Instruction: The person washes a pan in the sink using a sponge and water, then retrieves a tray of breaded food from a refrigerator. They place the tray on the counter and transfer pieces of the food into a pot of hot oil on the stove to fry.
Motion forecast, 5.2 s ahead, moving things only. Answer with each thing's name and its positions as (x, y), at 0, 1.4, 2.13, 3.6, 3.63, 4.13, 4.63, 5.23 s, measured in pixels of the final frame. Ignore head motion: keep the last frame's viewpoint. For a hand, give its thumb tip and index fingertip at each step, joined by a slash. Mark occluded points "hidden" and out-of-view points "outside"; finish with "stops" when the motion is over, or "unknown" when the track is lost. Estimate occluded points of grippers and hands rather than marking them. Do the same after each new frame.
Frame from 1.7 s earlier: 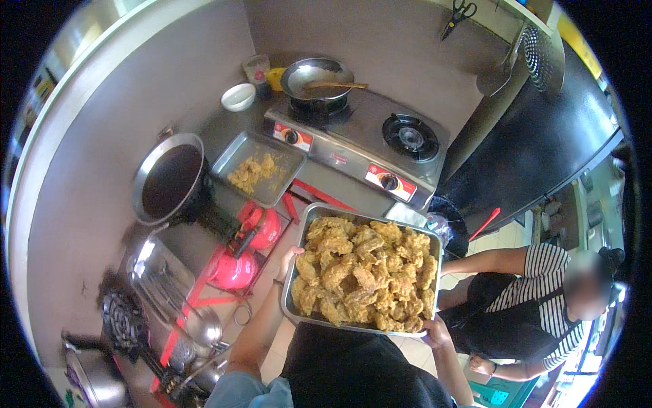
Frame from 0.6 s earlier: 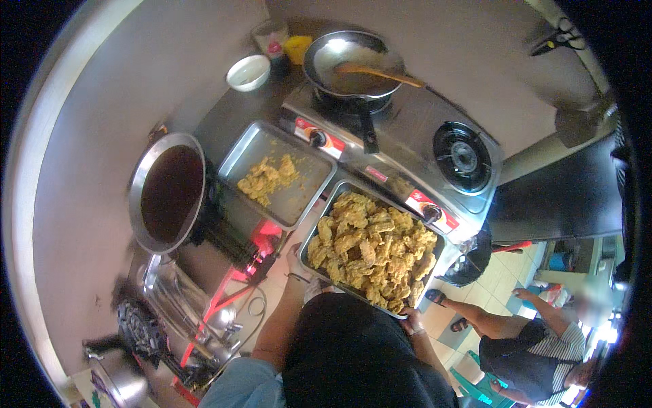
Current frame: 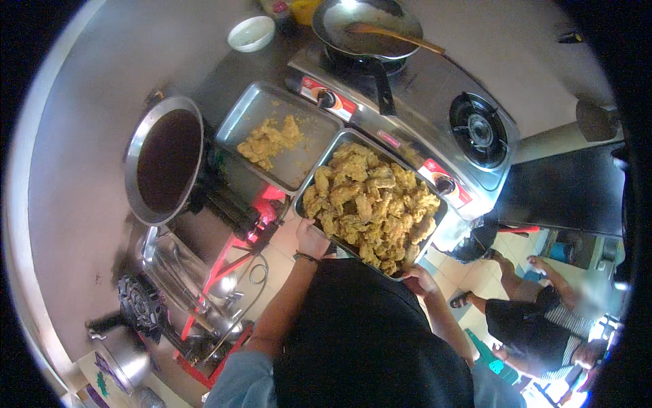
left hand: (313, 218)/(323, 204) (338, 237)/(337, 238) (339, 237)/(337, 239) (339, 239)/(336, 243) (339, 239)/(336, 243) (344, 236)/(340, 239) (342, 235)/(339, 238) (339, 246)/(335, 243)
right hand: (405, 274)/(396, 264) (418, 203)/(415, 193) (430, 208)/(431, 199) (427, 227)/(428, 214) (425, 229)/(425, 213) (415, 225)/(410, 209) (417, 225)/(418, 208) (408, 226)/(401, 211)

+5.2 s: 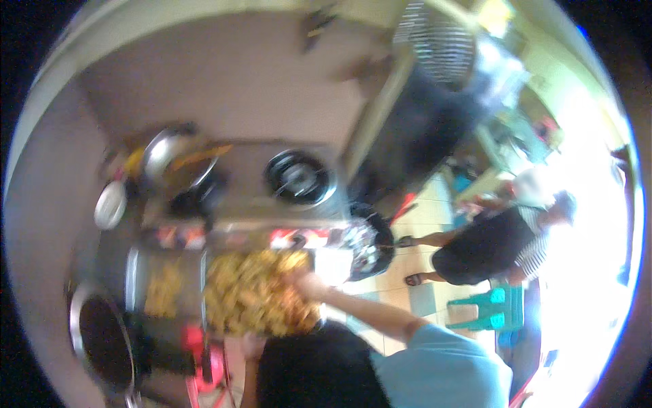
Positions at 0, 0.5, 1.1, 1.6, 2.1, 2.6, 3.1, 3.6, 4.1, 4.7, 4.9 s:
left hand: (266, 335)/(262, 335) (253, 328)/(253, 332) (260, 327)/(259, 330) (260, 326)/(259, 329) (260, 325)/(259, 329) (260, 324)/(255, 322) (260, 325)/(258, 327) (262, 325)/(260, 326) (253, 324)/(261, 320) (261, 336)/(256, 335) (262, 332)/(259, 333)
right hand: (299, 286)/(287, 279) (298, 286)/(288, 273) (293, 278)/(286, 269) (291, 287)/(284, 282) (271, 315)/(270, 311) (264, 317)/(261, 313) (263, 281)/(262, 274) (249, 286)/(247, 277) (187, 317)/(176, 305) (203, 322)/(182, 301) (200, 319)/(170, 298)

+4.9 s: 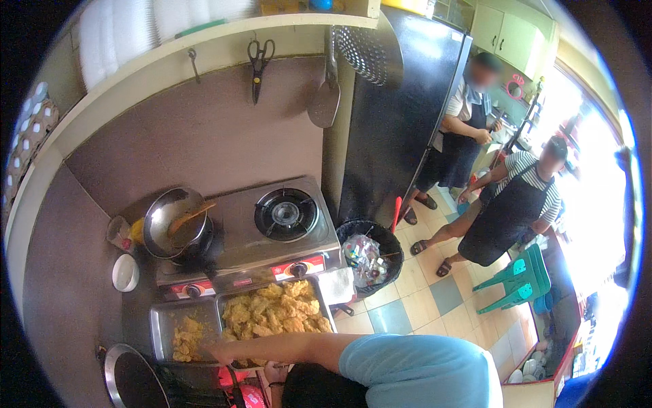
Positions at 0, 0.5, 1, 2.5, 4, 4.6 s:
left hand: (286, 361)/(283, 362) (281, 359)/(282, 360) (280, 362)/(280, 363) (282, 376)/(280, 371) outside (295, 352)/(301, 350)
right hand: (225, 360)/(193, 346) (256, 375)/(261, 371) (331, 336)/(329, 336) (337, 331)/(330, 327) stops

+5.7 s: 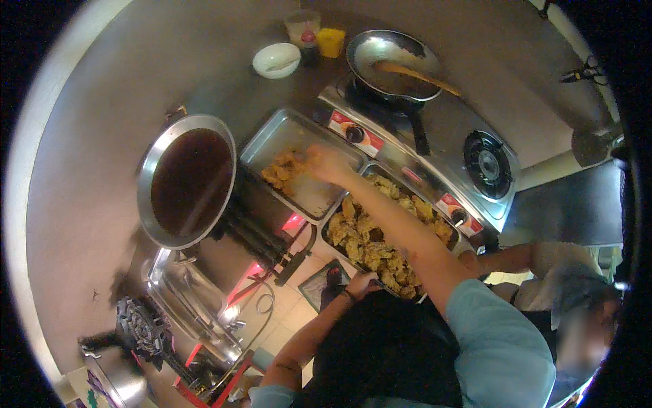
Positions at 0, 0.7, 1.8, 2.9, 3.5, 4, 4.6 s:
breaded chicken piece: hidden (300, 170) (302, 190) (235, 170) (205, 191) (199, 191) (185, 190)
right hand: (306, 167)/(311, 151) (295, 168)/(297, 152) (314, 194)/(314, 187) (248, 147)/(248, 137) (218, 166)/(217, 159) (211, 163)/(212, 158) (274, 178)/(274, 165)

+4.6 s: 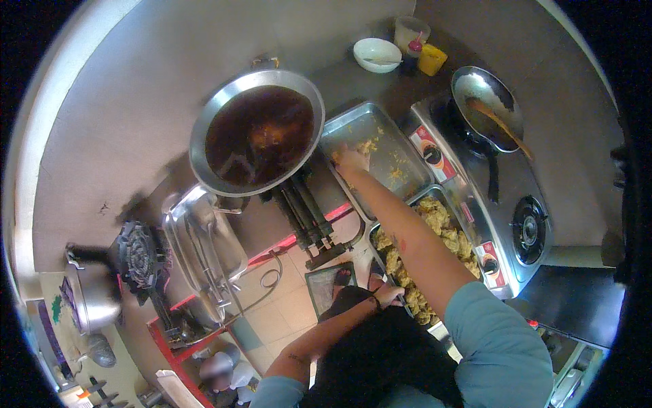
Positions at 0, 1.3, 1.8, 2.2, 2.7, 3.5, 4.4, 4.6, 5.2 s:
metal tray full of breaded chicken: (425, 255) (416, 261) (414, 259) (418, 256) (420, 255) (420, 254) (416, 264) (413, 269) (422, 259)
small breaded chicken piece: hidden hidden hidden hidden hidden (432, 264) (294, 164) (266, 161) hidden
left hand: (404, 291)/(402, 287) (404, 289)/(401, 283) (400, 293)/(396, 292) (394, 292)/(392, 294) (391, 283)/(391, 286) (393, 281)/(393, 285) (402, 291)/(398, 288) (402, 296)/(401, 291) (400, 289)/(396, 288)
right hand: (338, 164)/(342, 151) (321, 108)/(321, 105) (367, 158)/(366, 147) (439, 237)/(445, 217) (444, 302)/(454, 294) (432, 266)/(438, 255) (312, 176)/(317, 167) (272, 160)/(274, 154) (433, 205)/(427, 199)

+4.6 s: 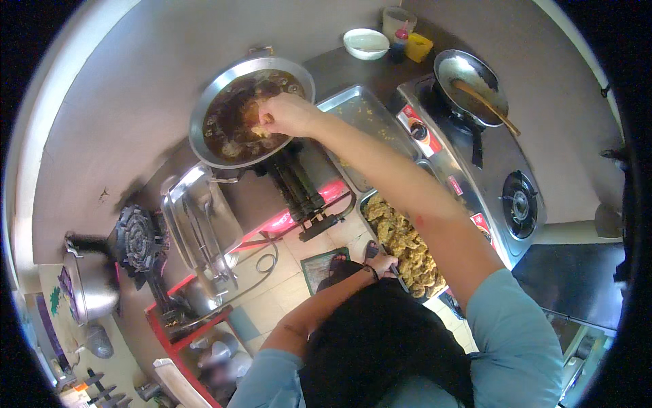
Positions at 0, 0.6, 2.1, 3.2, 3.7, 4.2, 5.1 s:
metal tray full of breaded chicken: (406, 243) (415, 233) (416, 228) (417, 227) (414, 232) (423, 219) (410, 224)
breaded chicken wing: hidden hidden (402, 207) (387, 195) (339, 133) (236, 132) hidden
left hand: (396, 270)/(395, 265) (394, 263)/(390, 263) (394, 257)/(392, 259) (396, 258)/(393, 259) (397, 270)/(393, 262) (399, 258)/(396, 256) (377, 246)/(375, 249)
right hand: (266, 128)/(268, 123) (419, 166)/(413, 161) (416, 210)/(416, 202) (403, 207)/(404, 199) (364, 142)/(365, 135) (247, 116)/(249, 106) (439, 275)/(437, 270)

